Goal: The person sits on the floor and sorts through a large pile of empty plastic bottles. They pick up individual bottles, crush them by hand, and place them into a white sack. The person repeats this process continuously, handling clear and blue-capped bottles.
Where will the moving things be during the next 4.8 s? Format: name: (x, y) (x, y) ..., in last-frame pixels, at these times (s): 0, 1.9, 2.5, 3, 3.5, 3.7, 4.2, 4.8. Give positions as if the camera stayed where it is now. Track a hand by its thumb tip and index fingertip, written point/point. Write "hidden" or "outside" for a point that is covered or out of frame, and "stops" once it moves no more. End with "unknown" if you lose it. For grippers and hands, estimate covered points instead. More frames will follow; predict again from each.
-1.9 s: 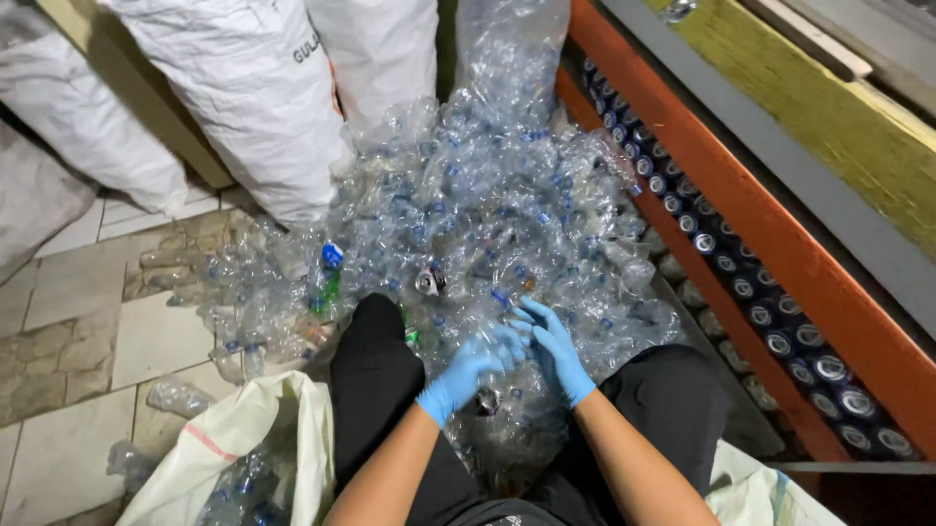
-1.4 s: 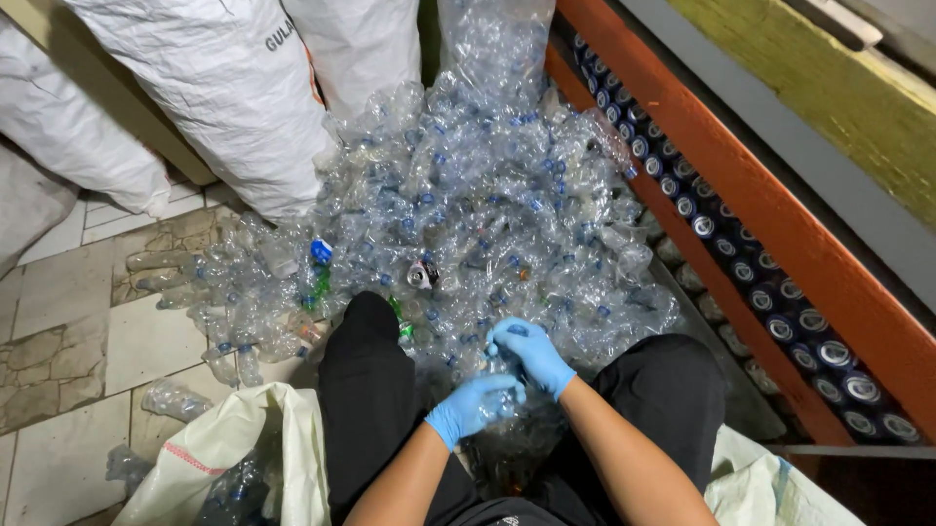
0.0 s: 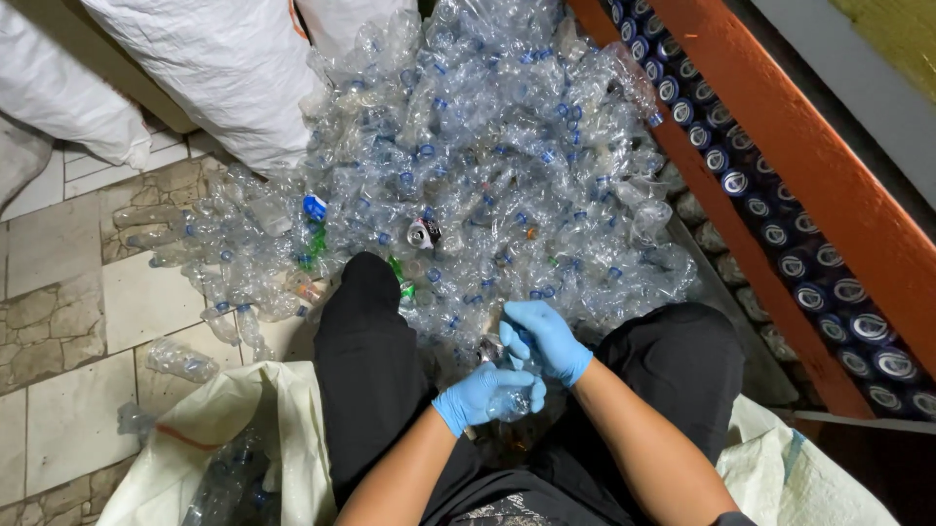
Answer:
clear plastic bottle with blue neck: (513, 386) outside hidden hidden hidden hidden hidden hidden
clear plastic bottle with blue neck: hidden hidden hidden hidden (483, 280) (531, 237) (492, 283) (457, 257)
left hand: (534, 380)/(531, 373) outside/(146, 515) (356, 363)/(328, 319) (472, 280)/(460, 261) (486, 273)/(473, 268) (522, 239)/(520, 221) (488, 256)/(498, 254) (453, 225)/(448, 229)
right hand: (504, 305)/(502, 328) (505, 288)/(499, 293) (534, 262)/(523, 265) (538, 295)/(541, 292) (549, 287)/(553, 279) (535, 262)/(534, 230) (503, 299)/(488, 272) (477, 276)/(480, 236)

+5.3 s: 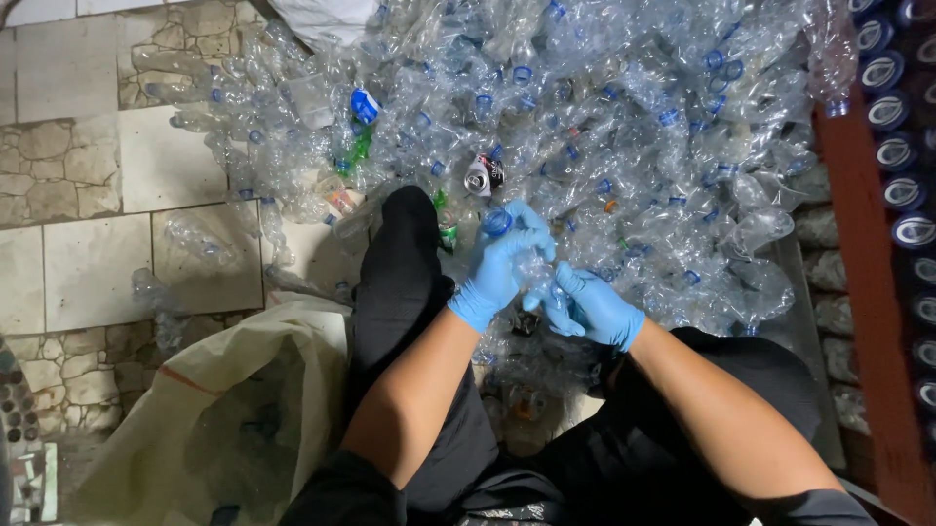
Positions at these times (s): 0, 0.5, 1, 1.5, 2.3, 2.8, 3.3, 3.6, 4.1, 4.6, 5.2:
clear plastic bottle with blue neck: (532, 267) (511, 241) (521, 248) (524, 257) (533, 250) (548, 285) (507, 287) (298, 419) hidden hidden hidden
left hand: (542, 221)/(538, 229) (504, 200)/(502, 215) (518, 204)/(514, 218) (523, 207)/(514, 217) (548, 224)/(535, 225) (575, 268)/(564, 261) (512, 242)/(503, 242) (327, 374)/(308, 385) (211, 477)/(175, 441) (310, 426)/(286, 387) (541, 249)/(548, 238)
right hand: (558, 257)/(551, 316) (533, 269)/(534, 225) (542, 252)/(541, 264) (532, 254)/(531, 259) (528, 269)/(537, 266) (537, 336)/(535, 318) (530, 313)/(514, 280) (528, 309)/(520, 291) (553, 310)/(552, 293) (562, 306)/(560, 294) (561, 334)/(567, 330)

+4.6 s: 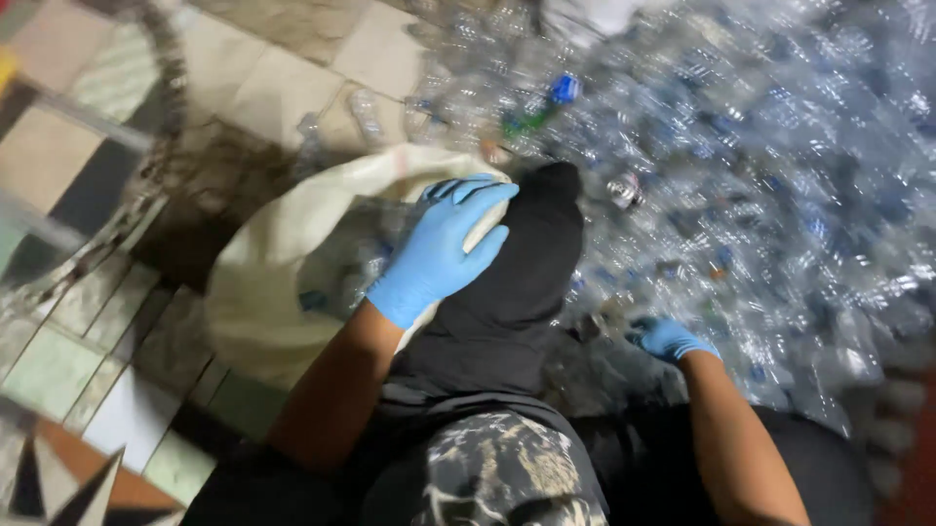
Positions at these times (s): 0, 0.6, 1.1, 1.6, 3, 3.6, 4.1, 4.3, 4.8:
clear plastic bottle with blue neck: hidden hidden hidden (754, 251) (670, 226) (679, 232) (667, 225) (655, 213) (650, 233)
left hand: (508, 229)/(518, 189) (675, 254)/(684, 250) (695, 266)/(686, 261) (744, 254)/(707, 218) (703, 191)/(691, 203) (702, 203)/(696, 201) (685, 196)/(678, 197) (663, 183)/(654, 181) (666, 187)/(655, 206)
right hand: (633, 331)/(633, 324) (614, 357)/(617, 359) (611, 353)/(606, 353) (768, 282)/(789, 267) (651, 253)/(661, 241) (689, 249)/(661, 263) (664, 241)/(666, 237) (639, 259)/(679, 223) (657, 253)/(670, 247)

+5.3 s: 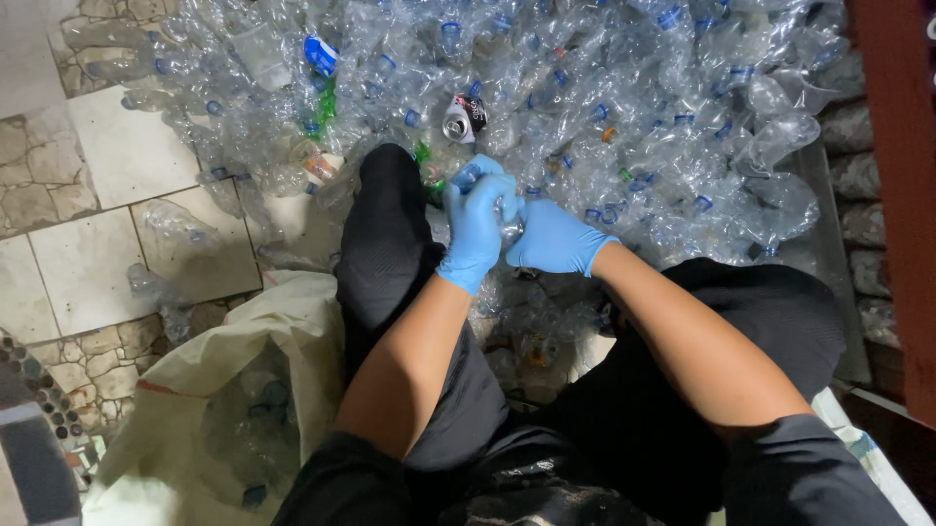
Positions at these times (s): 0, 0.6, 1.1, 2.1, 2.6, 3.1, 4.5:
clear plastic bottle with blue neck: (509, 216) (526, 279) (585, 408) (279, 441) hidden hidden hidden
left hand: (512, 179)/(506, 192) (564, 272)/(550, 269) (621, 439)/(619, 444) (212, 399)/(230, 404) outside (352, 406)/(265, 379) (570, 196)/(546, 158)
right hand: (515, 254)/(521, 248) (540, 336)/(536, 325) (558, 365)/(563, 359) (555, 284)/(554, 257) (559, 284)/(557, 262) (562, 259)/(561, 246) (607, 184)/(591, 178)

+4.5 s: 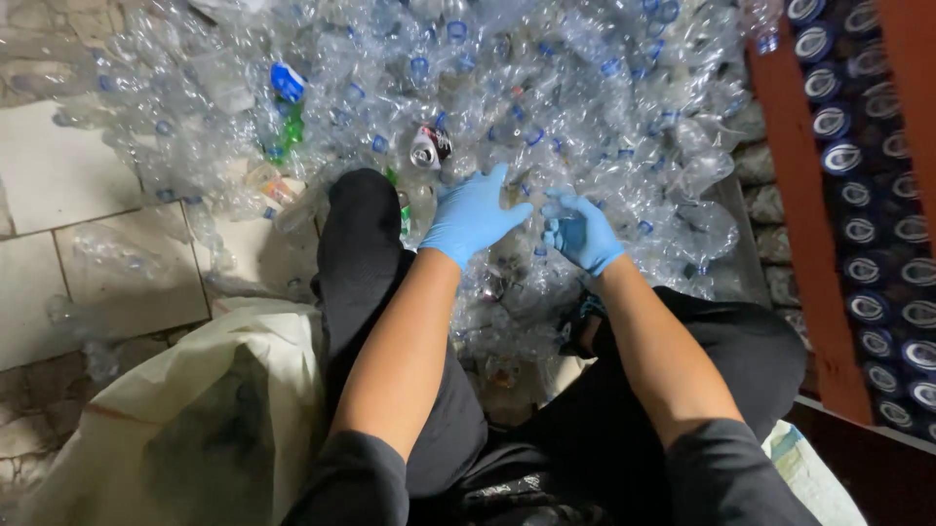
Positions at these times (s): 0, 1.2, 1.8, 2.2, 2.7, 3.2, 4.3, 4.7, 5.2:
clear plastic bottle with blue neck: (547, 222) (492, 193) (492, 217) (491, 222) (486, 207) (493, 202) (493, 229) (498, 246) (400, 300)
left hand: (531, 206)/(508, 173) (485, 150)/(466, 150) (507, 188)/(497, 182) (514, 183)/(499, 182) (482, 168)/(473, 172) (498, 158)/(473, 164) (503, 188)/(504, 204) (525, 216)/(521, 230) (377, 302)/(360, 273)
right hand: (562, 199)/(546, 194) (497, 240)/(511, 200) (499, 264)/(491, 255) (492, 259)/(485, 244) (510, 228)/(504, 183) (519, 227)/(515, 187) (486, 267)/(504, 173) (492, 298)/(476, 257) (481, 235)/(486, 181)

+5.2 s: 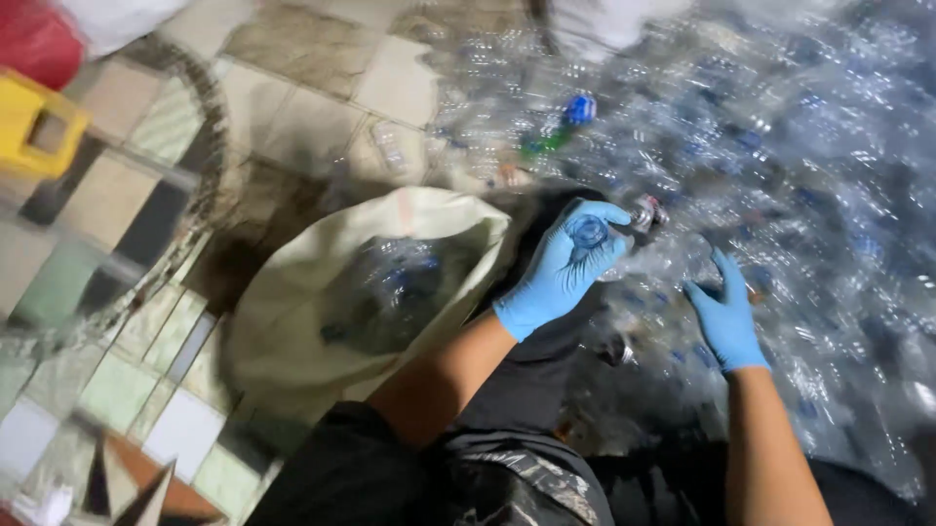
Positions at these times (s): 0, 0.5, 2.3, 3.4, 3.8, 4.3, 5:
clear plastic bottle with blue neck: (648, 253) (343, 287) hidden hidden hidden hidden hidden
clear plastic bottle: hidden hidden hidden (789, 332) (764, 351) (734, 333) (737, 337)
left hand: (636, 242)/(634, 219) (308, 293)/(290, 285) (465, 312)/(453, 270) (780, 353)/(760, 328) (772, 344)/(751, 357) (732, 368)/(730, 335) (700, 330)/(739, 312)
right hand: (680, 286)/(712, 253) (647, 347)/(653, 326) unknown

